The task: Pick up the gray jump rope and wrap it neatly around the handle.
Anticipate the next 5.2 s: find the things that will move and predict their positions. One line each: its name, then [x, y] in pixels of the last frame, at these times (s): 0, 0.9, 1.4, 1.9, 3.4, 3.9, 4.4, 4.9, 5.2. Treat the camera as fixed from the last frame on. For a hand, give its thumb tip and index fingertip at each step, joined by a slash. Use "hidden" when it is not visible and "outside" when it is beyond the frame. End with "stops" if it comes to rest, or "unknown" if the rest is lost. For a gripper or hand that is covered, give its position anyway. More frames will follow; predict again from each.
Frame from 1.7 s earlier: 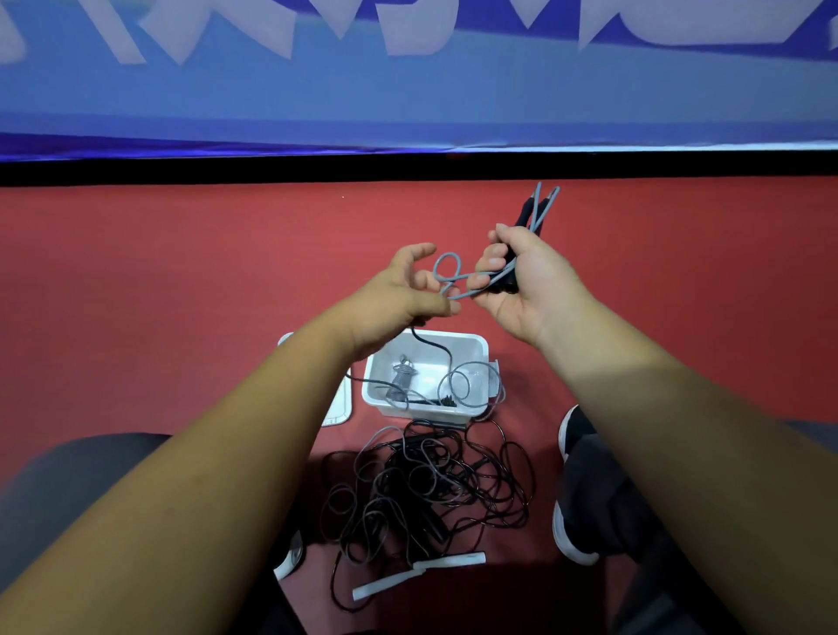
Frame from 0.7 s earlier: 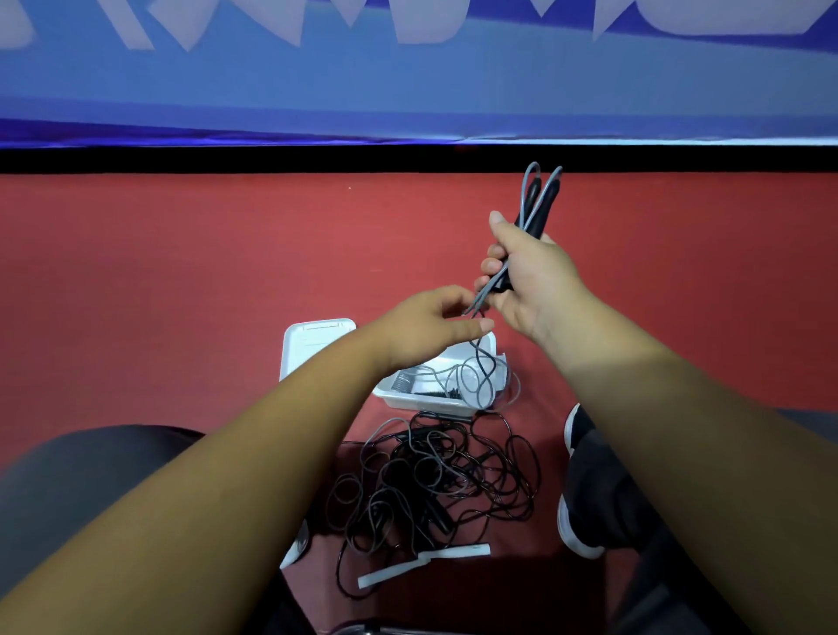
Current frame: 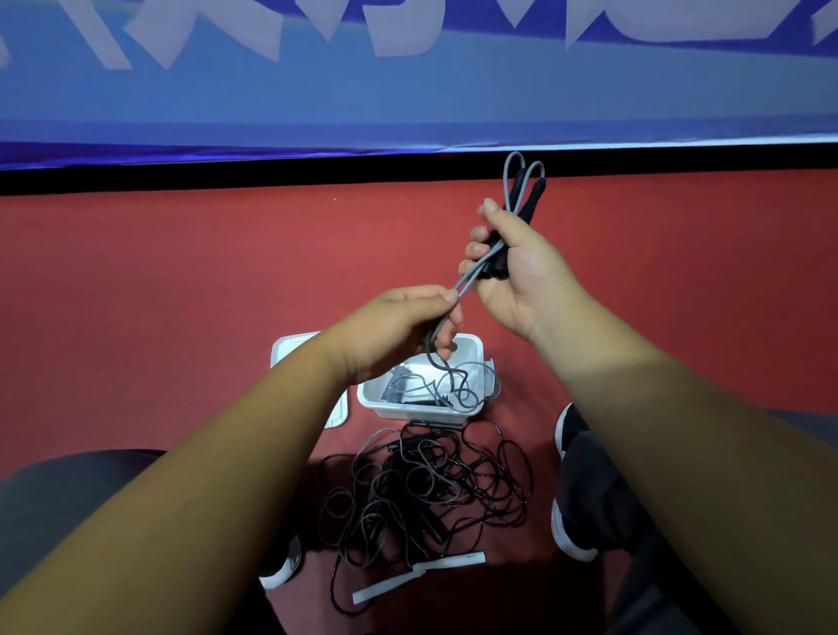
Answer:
gray jump rope with black handles: [507, 236] [507, 241] [495, 233] [490, 231] [439, 276] [446, 267] [425, 283] stops
left hand: [453, 299]/[461, 323] [446, 301]/[457, 315] [453, 299]/[465, 320] [443, 290]/[445, 316] [398, 236]/[392, 258] [417, 234]/[409, 268] [393, 230]/[404, 246] [409, 252]/[401, 267] [402, 257]/[401, 265]
right hand: [477, 209]/[481, 219] [476, 223]/[484, 227] [456, 226]/[453, 226] [465, 246]/[443, 240] [414, 309]/[407, 308] [416, 298]/[423, 288] [401, 317]/[395, 298] [400, 317]/[404, 315] [409, 322]/[404, 318]

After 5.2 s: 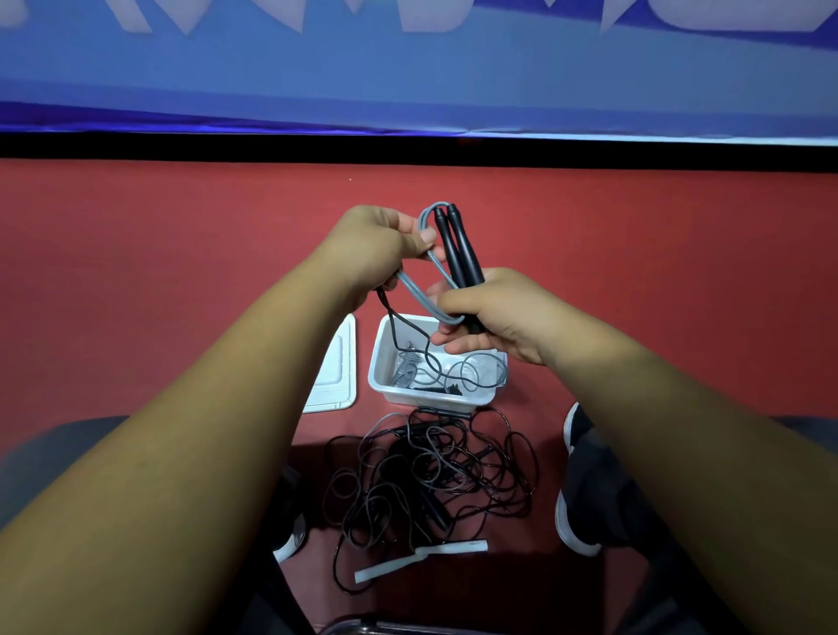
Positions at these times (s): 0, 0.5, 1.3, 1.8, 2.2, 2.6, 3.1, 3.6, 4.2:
gray jump rope with black handles: [458, 268] [457, 273] [491, 260] [486, 254] [467, 285] [429, 352] [450, 334] [478, 263] [494, 246]
left hand: [431, 238]/[429, 246] [438, 232]/[439, 241] [429, 225]/[423, 256] [402, 283]/[398, 291] [415, 284]/[419, 287] [434, 264]/[458, 280] [435, 295]/[457, 279] [429, 277]/[412, 304] [441, 249]/[436, 296]
right hand: [435, 305]/[429, 300] [441, 309]/[429, 303] [459, 286]/[443, 279] [450, 278]/[435, 290] [451, 325]/[411, 349] [446, 419]/[424, 395] [441, 379]/[444, 382] [448, 289]/[445, 285] [480, 238]/[467, 241]

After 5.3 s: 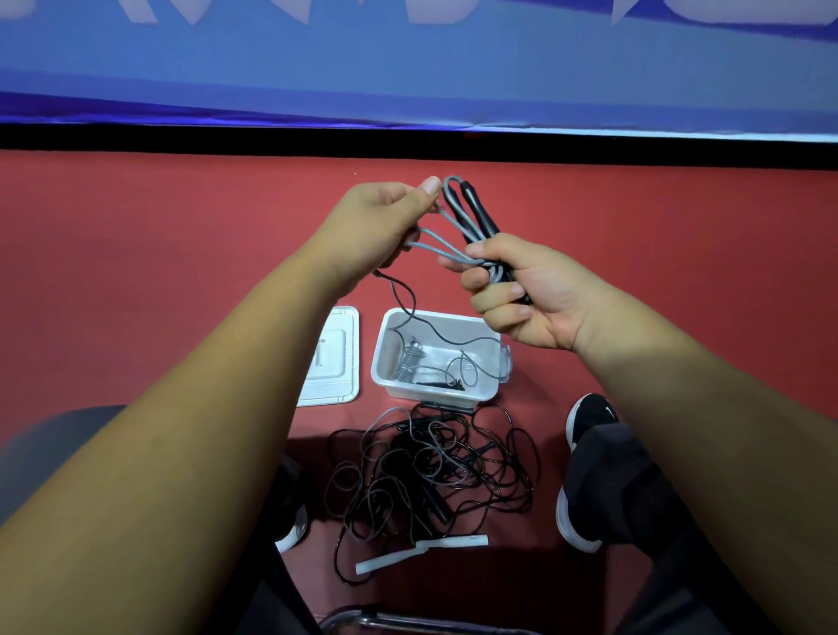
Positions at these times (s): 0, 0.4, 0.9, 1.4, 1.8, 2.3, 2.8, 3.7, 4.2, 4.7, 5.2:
gray jump rope with black handles: [484, 245] [512, 253] [481, 290] [454, 347] [452, 355] [467, 283] [502, 239] [516, 218] [452, 320] [456, 322] [474, 266]
left hand: [434, 177]/[437, 217] [449, 259]/[448, 287] [426, 338]/[434, 349] [449, 318]/[458, 318] [446, 310]/[459, 307] [424, 300]/[422, 296] [454, 232]/[453, 258] [427, 281]/[420, 295] [453, 294]/[467, 285] [444, 274]/[466, 263] [428, 289]/[418, 281]
right hand: [465, 253]/[453, 263] [496, 248]/[500, 260] [477, 299]/[482, 319] [464, 372]/[486, 393] [462, 386]/[468, 397] [446, 306]/[453, 310] [493, 222]/[476, 251] [493, 213]/[503, 231] [457, 363]/[505, 372] [450, 346]/[461, 345] [450, 278]/[468, 290]

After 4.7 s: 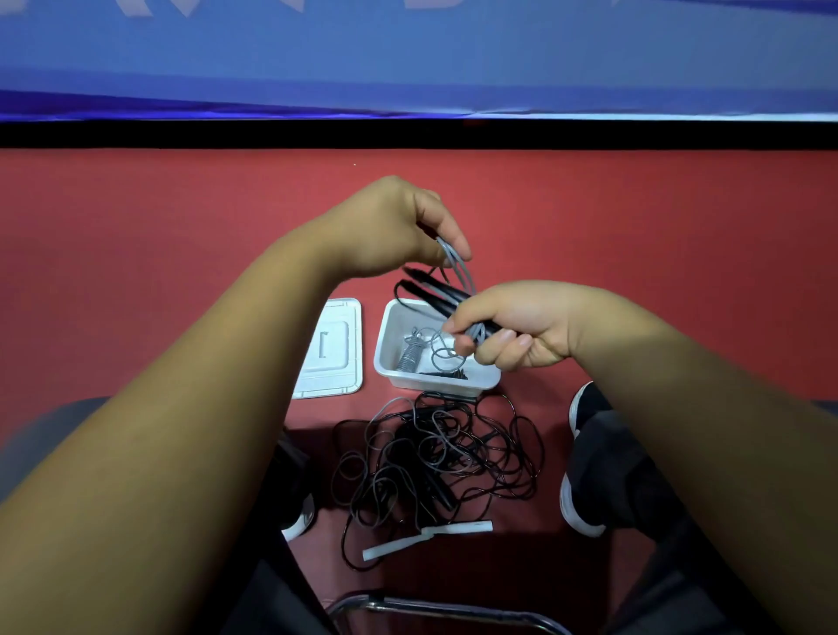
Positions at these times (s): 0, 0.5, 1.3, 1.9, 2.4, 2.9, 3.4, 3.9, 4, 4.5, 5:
gray jump rope with black handles: [456, 309] [473, 253] [505, 231] [468, 269] [449, 304] [452, 319] [478, 259] [506, 236] [506, 234] [496, 228] [471, 270]
left hand: [443, 261]/[465, 249] [428, 277]/[417, 269] [431, 252]/[442, 265] [431, 279]/[433, 282] [443, 279]/[455, 278] [443, 265]/[454, 257] [416, 267]/[423, 261] [448, 227]/[450, 248] [445, 227]/[449, 248] [433, 265]/[426, 269] [446, 282]/[448, 289]
right hand: [451, 333]/[461, 332] [450, 265]/[468, 278] [491, 222]/[499, 239] [464, 273]/[434, 306] [462, 328]/[448, 341] [449, 335]/[431, 347] [466, 221]/[467, 269] [496, 219]/[492, 245] [499, 217]/[501, 241] [487, 215]/[498, 250] [465, 266]/[398, 307]

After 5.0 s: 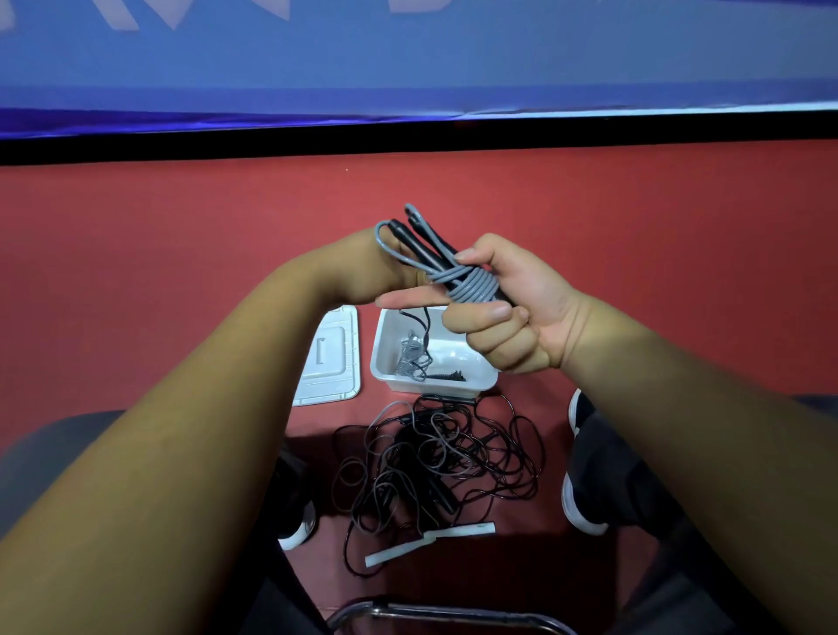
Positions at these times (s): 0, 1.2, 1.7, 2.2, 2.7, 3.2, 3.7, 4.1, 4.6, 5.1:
gray jump rope with black handles: [458, 272] [459, 285] [469, 268] [482, 259] [484, 260] [473, 258] [460, 308] [456, 352] [475, 292] [484, 268]
left hand: [435, 286]/[437, 292] [417, 269]/[442, 253] [438, 299]/[416, 276] [428, 279]/[427, 285] [426, 276]/[427, 281] [418, 304]/[424, 292] [428, 299]/[443, 297] [430, 292]/[454, 278] [424, 274]/[439, 255] [435, 276]/[432, 286]
right hand: [451, 269]/[386, 312] [444, 281]/[453, 298] [459, 233]/[462, 278] [464, 241]/[454, 268] [467, 242]/[457, 260] [451, 231]/[460, 269] [451, 307]/[408, 351] [442, 361]/[426, 385] [459, 290]/[465, 299] [479, 224]/[470, 271]

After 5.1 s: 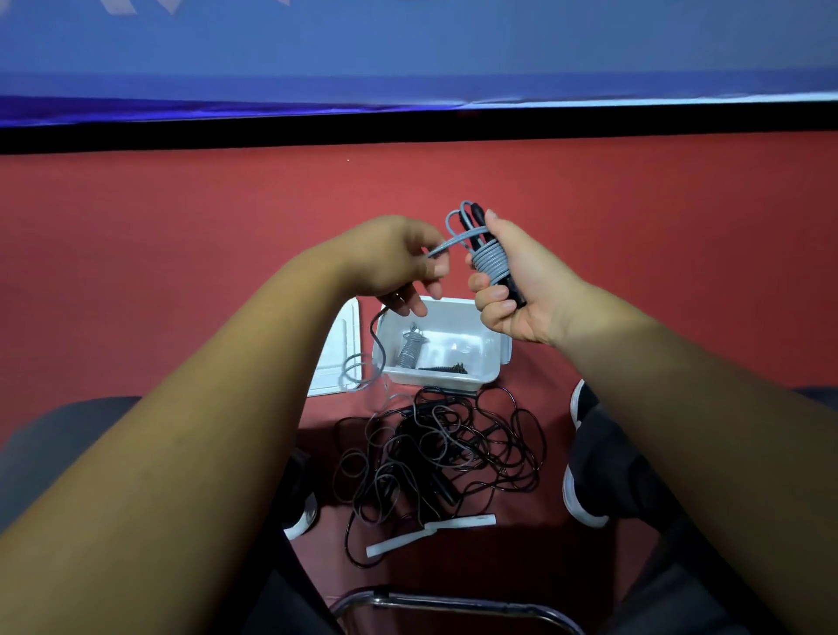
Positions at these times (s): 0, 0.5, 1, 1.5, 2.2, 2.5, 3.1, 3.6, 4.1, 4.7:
gray jump rope with black handles: [488, 258] [499, 238] [460, 302] [456, 308] [475, 264] [493, 254] [476, 264] [457, 332] [465, 281] [481, 253]
left hand: [438, 267]/[435, 276] [435, 261]/[449, 260] [429, 292]/[441, 289] [415, 249]/[439, 236] [430, 294]/[425, 276] [446, 252]/[441, 262] [431, 283]/[438, 282] [435, 287]/[448, 278] [419, 246]/[437, 238] [436, 233]/[434, 242]
right hand: [483, 213]/[474, 262] [486, 211]/[478, 249] [438, 285]/[417, 344] [436, 276]/[426, 313] [471, 212]/[462, 261] [487, 218]/[467, 248] [462, 234]/[451, 288] [430, 308]/[464, 367] [461, 248]/[442, 285] [489, 212]/[455, 249]

